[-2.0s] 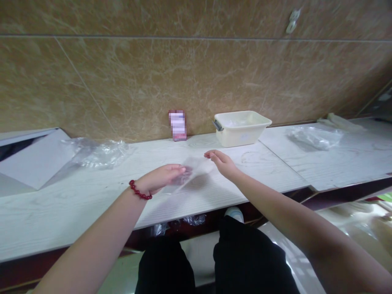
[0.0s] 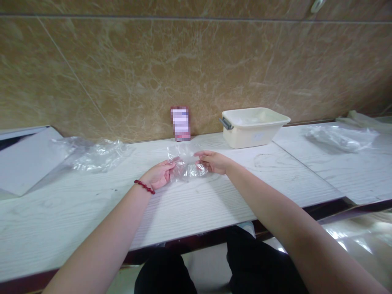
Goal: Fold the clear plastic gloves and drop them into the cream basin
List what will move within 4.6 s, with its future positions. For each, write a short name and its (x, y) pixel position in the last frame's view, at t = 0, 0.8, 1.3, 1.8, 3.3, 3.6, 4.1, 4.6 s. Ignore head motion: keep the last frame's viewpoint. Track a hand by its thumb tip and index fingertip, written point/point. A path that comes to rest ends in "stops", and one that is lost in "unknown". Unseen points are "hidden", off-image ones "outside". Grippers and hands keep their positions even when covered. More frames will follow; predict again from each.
left hand: (176, 165)/(180, 158) (169, 159)/(177, 159) (178, 166)/(180, 161) (174, 163)/(174, 156) (180, 168)/(178, 161) stops
right hand: (199, 158)/(195, 155) (199, 157)/(201, 156) (201, 158)/(201, 156) (202, 150)/(202, 149) (199, 151)/(194, 145) (197, 140)/(188, 127) (195, 132)/(187, 119) (194, 131)/(186, 120)

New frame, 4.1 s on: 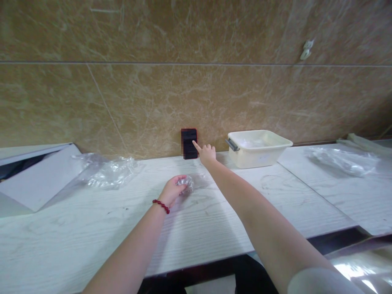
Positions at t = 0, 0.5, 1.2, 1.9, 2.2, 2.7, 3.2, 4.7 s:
right hand: (203, 152)/(196, 140) (202, 151)/(195, 140) (213, 159)/(209, 155) (201, 188)/(201, 178) (199, 190)/(199, 182) (205, 180)/(205, 176) (214, 185)/(209, 188) (201, 189)/(198, 190)

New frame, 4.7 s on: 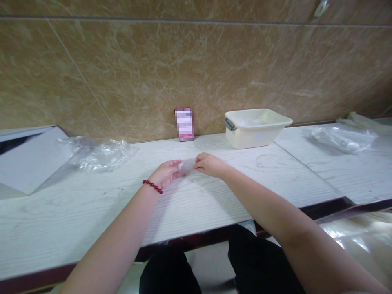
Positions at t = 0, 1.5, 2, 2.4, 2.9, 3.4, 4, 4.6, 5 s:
left hand: (182, 170)/(183, 161) (178, 170)/(183, 161) (184, 167)/(187, 159) (184, 170)/(184, 161) (182, 170)/(177, 162) (173, 166)/(173, 164) (175, 169)/(173, 166) (172, 160)/(172, 161) (181, 162)/(180, 159)
right hand: (196, 169)/(194, 170) (183, 168)/(182, 160) (185, 171)/(182, 160) (186, 167)/(183, 160) (190, 167)/(189, 158) (196, 164)/(196, 155) (201, 158)/(199, 155) (203, 153)/(200, 152) (198, 159)/(199, 151)

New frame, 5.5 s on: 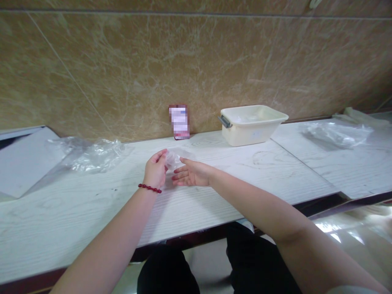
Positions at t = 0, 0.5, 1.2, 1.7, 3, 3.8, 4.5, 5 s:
clear plastic glove: (176, 160) (183, 153) (185, 151) (183, 156) stops
left hand: (169, 154)/(168, 150) (171, 154)/(169, 149) (178, 160)/(168, 144) (180, 160)/(178, 150) (184, 164)/(181, 149) stops
right hand: (180, 158)/(176, 170) (189, 151)/(190, 151) (193, 146)/(195, 145) (188, 152)/(188, 153) (190, 151)/(191, 151) (192, 149)/(192, 151) (193, 148)/(192, 148) (191, 149)/(192, 154)

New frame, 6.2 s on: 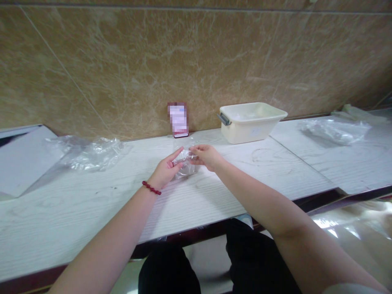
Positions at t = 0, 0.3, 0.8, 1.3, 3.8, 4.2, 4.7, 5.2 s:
clear plastic glove: (186, 162) (185, 160) (187, 155) (186, 157) (249, 116) (247, 117) (249, 114) (250, 114)
right hand: (190, 149)/(191, 150) (191, 147)/(192, 149) (195, 144)/(195, 145) (193, 147)/(194, 148) (250, 119)/(251, 112) (253, 122)/(248, 118) (255, 121)/(252, 116) unknown

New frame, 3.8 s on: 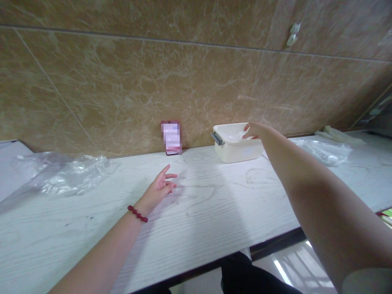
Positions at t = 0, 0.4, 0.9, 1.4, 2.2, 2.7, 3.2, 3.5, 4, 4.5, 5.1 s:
left hand: (174, 184)/(170, 166) (173, 184)/(171, 167) (174, 184)/(173, 169) (175, 184)/(174, 170) (174, 185)/(175, 171) (175, 185)/(175, 172) (175, 185)/(176, 172) (174, 184)/(176, 172) (174, 183)/(177, 173) (171, 182)/(174, 171) (119, 172)/(113, 158)

